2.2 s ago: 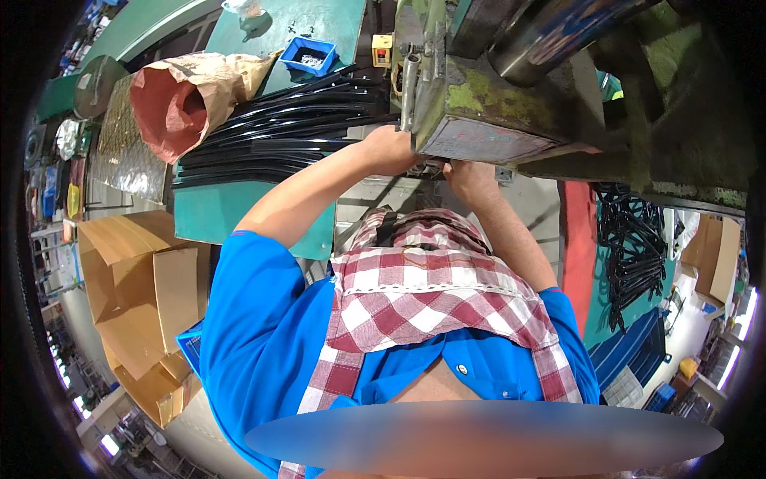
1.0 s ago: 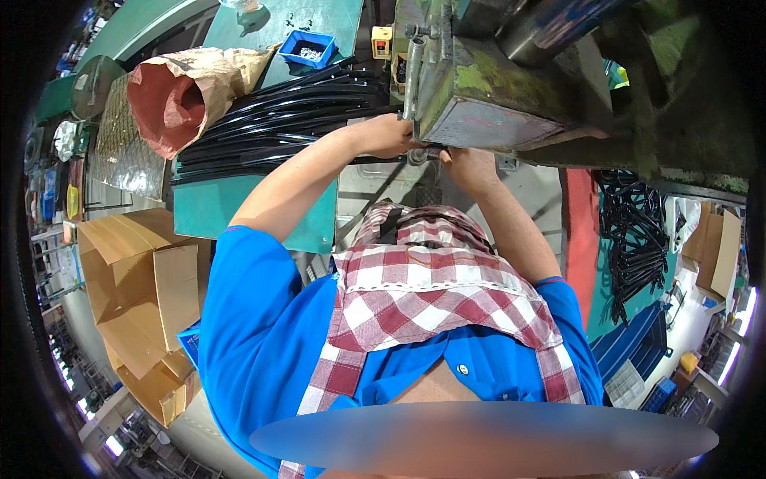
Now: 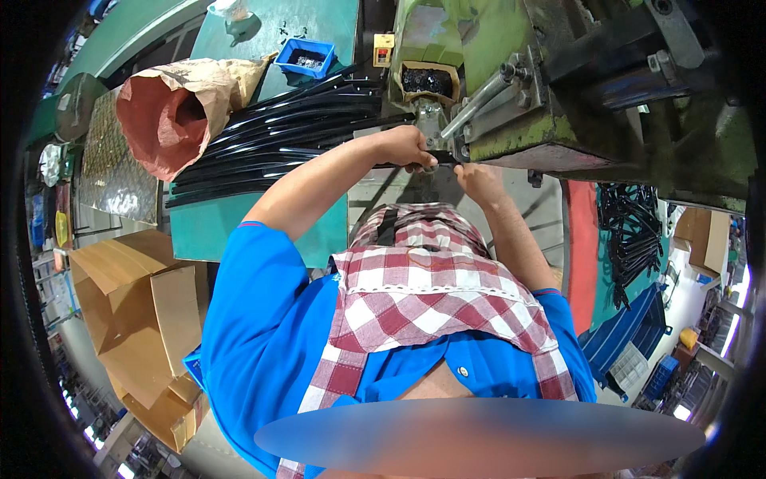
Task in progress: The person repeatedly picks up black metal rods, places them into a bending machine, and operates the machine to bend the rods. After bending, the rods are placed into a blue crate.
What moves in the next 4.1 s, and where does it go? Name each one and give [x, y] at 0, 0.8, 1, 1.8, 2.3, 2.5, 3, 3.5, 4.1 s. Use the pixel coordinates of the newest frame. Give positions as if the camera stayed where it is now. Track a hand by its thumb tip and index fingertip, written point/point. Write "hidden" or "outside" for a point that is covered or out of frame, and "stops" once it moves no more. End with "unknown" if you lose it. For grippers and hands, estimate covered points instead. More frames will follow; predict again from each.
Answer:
black tubular H-shaped frame: [443, 157] [441, 179] [459, 210] [624, 263] [589, 358] [549, 386] [451, 450] outside hidden
left hand: [436, 167]/[419, 166] [425, 190]/[415, 197] [431, 229]/[424, 235] [535, 315]/[532, 303] [517, 310]/[522, 309] [516, 306]/[519, 308] [501, 352]/[514, 365] [474, 320]/[485, 333] [463, 286]/[477, 287]
right hand: [458, 171]/[464, 160] [472, 180]/[470, 167] [499, 206]/[495, 197] [602, 322]/[604, 322] [520, 388]/[526, 395] [473, 388]/[474, 399] [419, 415]/[408, 421] [385, 478]/outside [471, 388]/[472, 392]

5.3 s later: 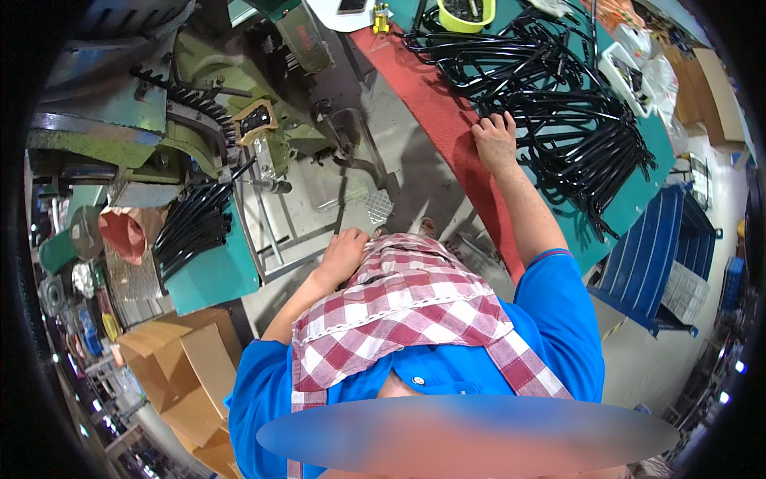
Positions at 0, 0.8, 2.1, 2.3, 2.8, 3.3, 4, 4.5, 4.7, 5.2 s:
black U-bent metal rod: hidden hidden [599, 173] [603, 179] [558, 291] [488, 260] [390, 218] [365, 210] [369, 218] [367, 218]
left hand: [367, 249]/[367, 237] [361, 246]/[361, 235] [316, 204]/[311, 191] [300, 150]/[295, 141] [339, 96]/[341, 97] [339, 97]/[339, 96] [329, 102]/[329, 97] [334, 102]/[335, 102] [337, 99]/[339, 101] [328, 103]/[331, 99]
right hand: [484, 133]/[479, 124] [518, 148]/[526, 135] [640, 112]/[648, 101] [641, 138]/[646, 129] [623, 197]/[627, 201] [452, 190]/[453, 178] [416, 212]/[409, 194] [422, 223]/[424, 206] [417, 224]/[422, 204] [415, 215]/[405, 199]

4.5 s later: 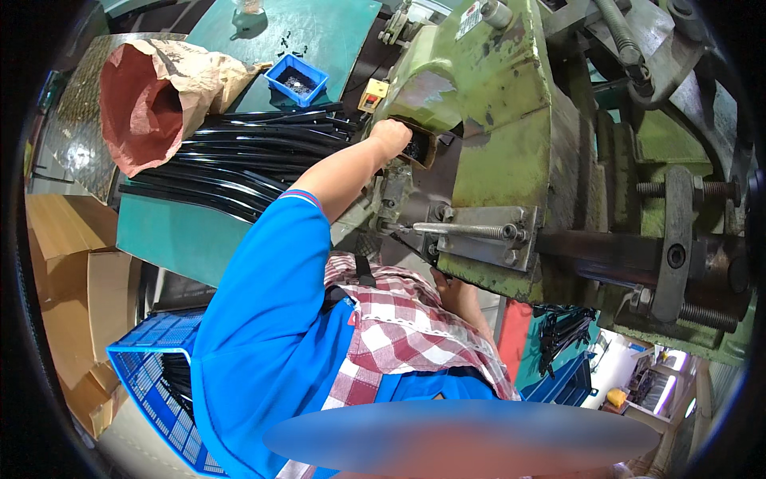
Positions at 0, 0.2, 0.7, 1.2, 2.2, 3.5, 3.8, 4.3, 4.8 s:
black U-bent metal rod: [415, 249] [416, 257] [414, 258] [437, 260] [421, 236] [431, 228] [441, 230] stops
curved black metal tube: hidden hidden hidden hidden [198, 209] [213, 201] [302, 221] [411, 236] [424, 221]
left hand: [401, 140]/[399, 140] [406, 140]/[403, 142] [400, 138]/[402, 136] [401, 216]/[401, 209] [410, 213]/[409, 212] [269, 213]/[270, 208] [358, 236]/[365, 221] [368, 231]/[364, 226] [406, 212]/[393, 205]
right hand: [433, 279]/[440, 267] [429, 278]/[439, 265] [429, 270]/[429, 255] [427, 259]/[431, 245] [414, 222]/[421, 210] [431, 223]/[441, 212] [418, 252]/[429, 230] [462, 263]/[470, 248] [491, 255]/[500, 243]

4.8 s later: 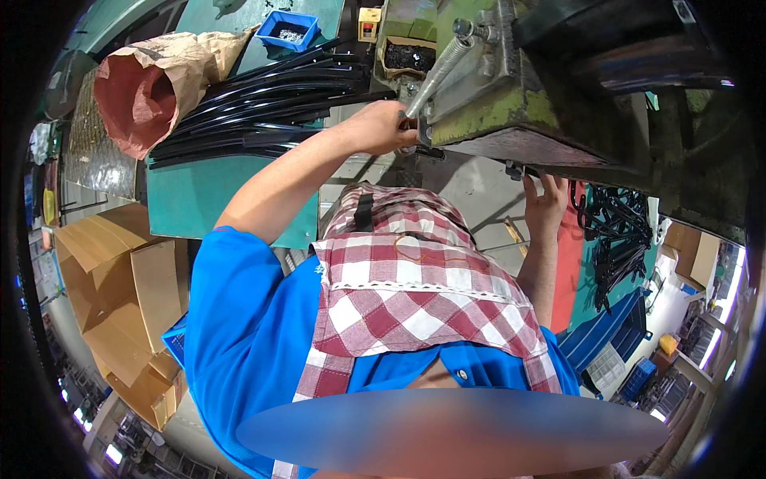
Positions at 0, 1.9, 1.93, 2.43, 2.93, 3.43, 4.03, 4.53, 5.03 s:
black U-bent metal rod: [429, 152] [451, 162] [448, 161] hidden hidden hidden hidden hidden hidden
curved black metal tube: [421, 139] [412, 141] [411, 141] [416, 135] [430, 163] [418, 167] [402, 164] [408, 133] [375, 140]
left hand: [420, 137]/[406, 133] [421, 62]/[420, 65] [421, 63]/[421, 65] [414, 60]/[413, 62] [411, 61]/[411, 62] [423, 104]/[421, 95] [414, 147]/[410, 132] [421, 126]/[409, 121] [429, 128]/[414, 126]
right hand: [526, 178]/[534, 164] [461, 171]/[462, 156] [461, 171]/[462, 157] [467, 156]/[470, 143] [472, 183]/[475, 171] [473, 182]/[479, 172] [460, 169]/[466, 151] [430, 134]/[434, 109] [433, 137]/[434, 119]

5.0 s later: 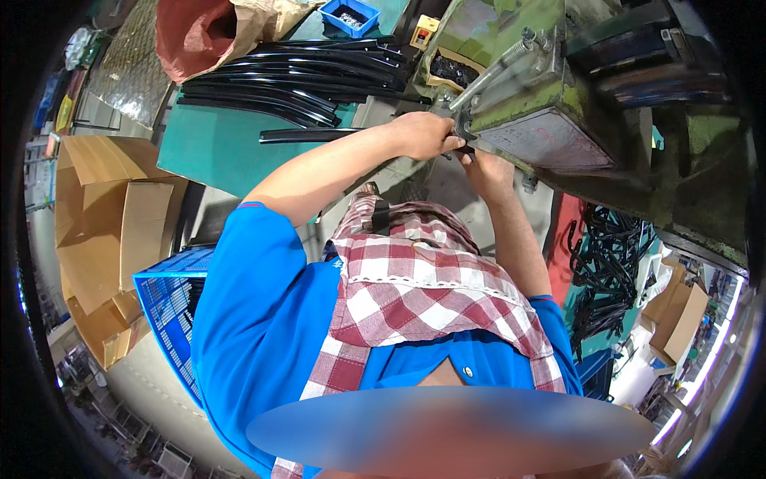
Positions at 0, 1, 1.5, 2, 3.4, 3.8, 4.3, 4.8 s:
black U-bent metal rod: hidden hidden hidden hidden hidden hidden [513, 238] [527, 223]
curved black metal tube: [413, 139] [414, 134] [412, 127] [410, 135] [452, 151] [462, 161] [469, 184] [461, 190]
left hand: [460, 144]/[445, 139] [459, 154]/[442, 142] [458, 153]/[437, 138] [446, 155]/[431, 143] [449, 170]/[442, 148] [464, 180]/[451, 161] [469, 194]/[456, 187] [453, 197]/[450, 184]
right hand: [459, 155]/[464, 138] [456, 157]/[461, 146] [450, 149]/[455, 131] [444, 152]/[450, 135] [484, 178]/[494, 158] [554, 207]/[579, 209] [534, 261]/[521, 261] [585, 300]/[560, 276]

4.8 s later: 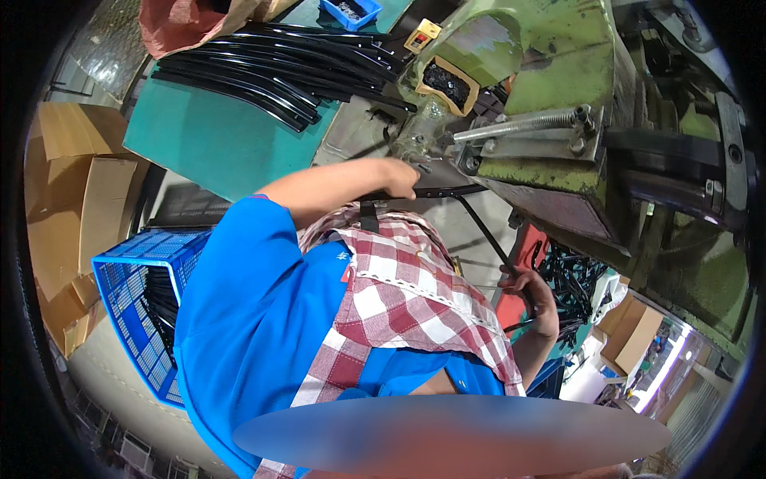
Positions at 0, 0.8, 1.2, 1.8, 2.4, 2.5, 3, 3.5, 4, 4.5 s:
black U-bent metal rod: [486, 232] [431, 269] [443, 231] [430, 199] [447, 171] [447, 168] [444, 171] [437, 169] [428, 159] [428, 159]
curved black metal tube: [421, 193] [350, 160] [383, 176] [364, 183] [403, 168] [391, 157] [388, 170] [379, 163] [351, 135] [351, 135]
curved black metal tube: hidden hidden hidden hidden hidden [227, 93] [227, 93] [234, 100] [348, 141] [410, 172]
left hand: [413, 199]/[411, 185] [438, 90]/[435, 93] [445, 141]/[445, 136] [425, 158]/[419, 149] [428, 161]/[424, 156] [429, 155]/[423, 150] [423, 159]/[417, 150] [291, 127]/[293, 125] [412, 186]/[420, 172] [393, 173]/[393, 166]
right hand: [541, 315]/[516, 288] [429, 291]/[441, 288] [443, 243]/[450, 242] [433, 202]/[442, 200] [443, 174]/[442, 160] [442, 172]/[443, 154] [436, 176]/[445, 171] [452, 177]/[455, 175] [438, 203]/[446, 185] [486, 202]/[493, 193]

